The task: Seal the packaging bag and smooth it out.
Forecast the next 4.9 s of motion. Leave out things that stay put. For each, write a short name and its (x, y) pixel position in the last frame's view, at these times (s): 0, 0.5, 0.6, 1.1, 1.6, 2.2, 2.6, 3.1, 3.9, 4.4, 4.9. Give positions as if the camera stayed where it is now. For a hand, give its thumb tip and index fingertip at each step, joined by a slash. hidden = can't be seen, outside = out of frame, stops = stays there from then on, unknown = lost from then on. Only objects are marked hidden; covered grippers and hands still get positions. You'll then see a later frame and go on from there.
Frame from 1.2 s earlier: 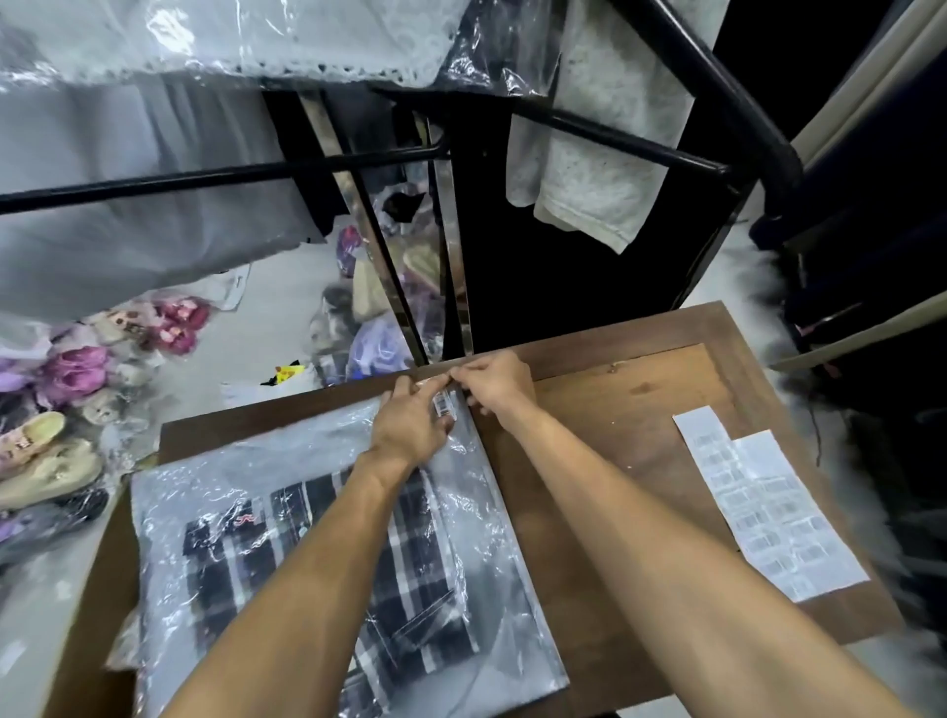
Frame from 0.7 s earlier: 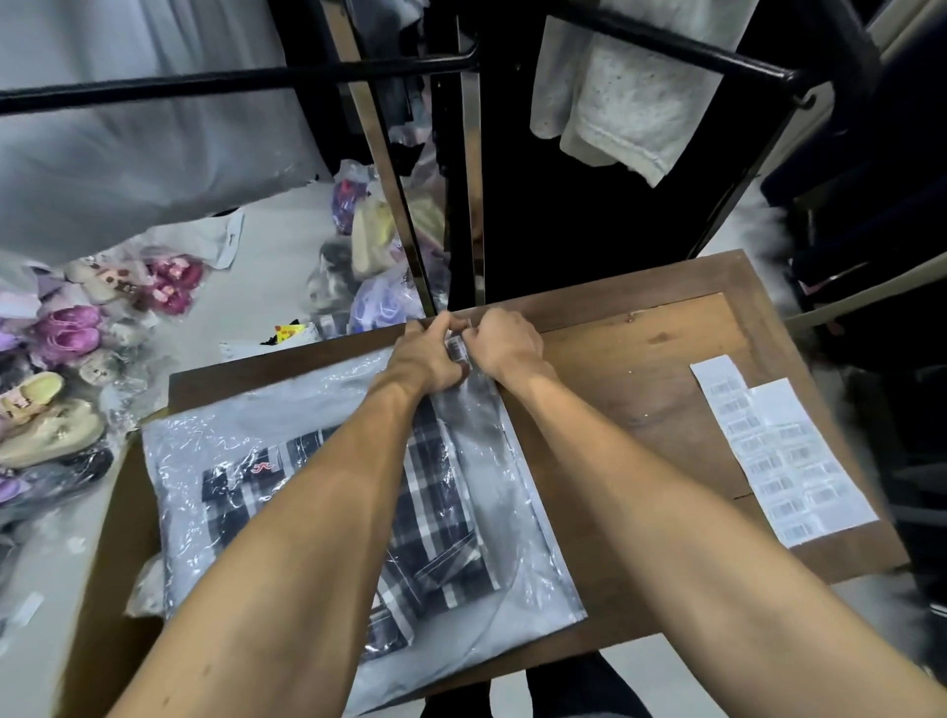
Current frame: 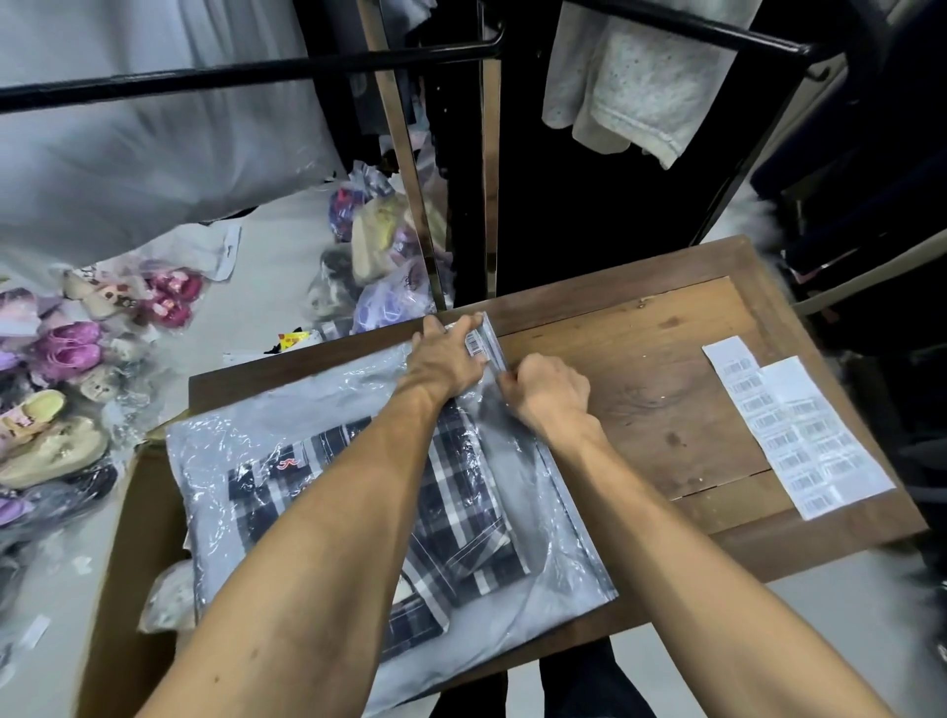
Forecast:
clear plastic bag with folded plaid shirt: (377, 511) (383, 516) (381, 515) (380, 518) (369, 516) (369, 523) (376, 527) (381, 538) (376, 536) (376, 514) (420, 526)
left hand: (484, 354)/(478, 317) (522, 448)/(499, 355) (530, 450)/(502, 358) (521, 448)/(503, 361) (539, 459)/(505, 362) (576, 570)/(530, 439) (578, 573)/(532, 438) (582, 570)/(565, 473) (533, 512)/(544, 456) (441, 456)/(474, 415) (445, 439)/(451, 399)
right hand: (499, 364)/(517, 392) (507, 371)/(522, 364) (508, 372)/(525, 363) (534, 421)/(545, 406) (558, 474)/(573, 470) (544, 477)/(582, 458) (569, 514)/(596, 493) (593, 552)/(616, 534) (592, 577)/(595, 551) (414, 548)/(443, 514) (455, 496)/(483, 468)

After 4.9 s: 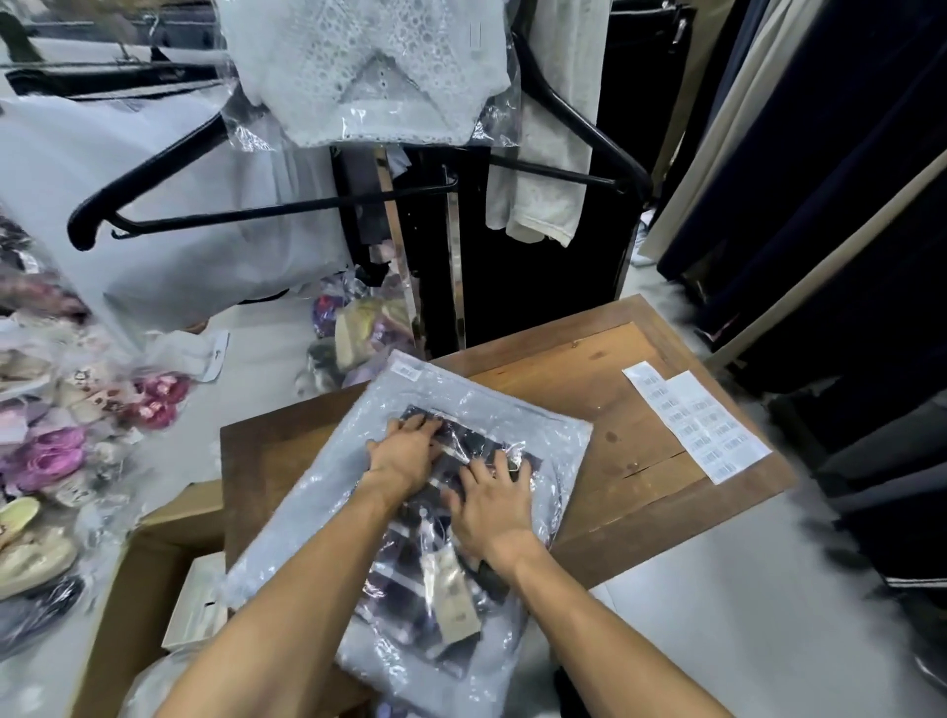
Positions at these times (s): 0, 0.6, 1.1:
clear plastic bag with folded plaid shirt: (422, 521) (491, 489) (493, 471)
left hand: (437, 449)/(439, 421) (465, 466)/(442, 423) (478, 504)/(440, 434)
right hand: (449, 483)/(469, 469) (476, 464)/(484, 421) (519, 483)/(503, 416)

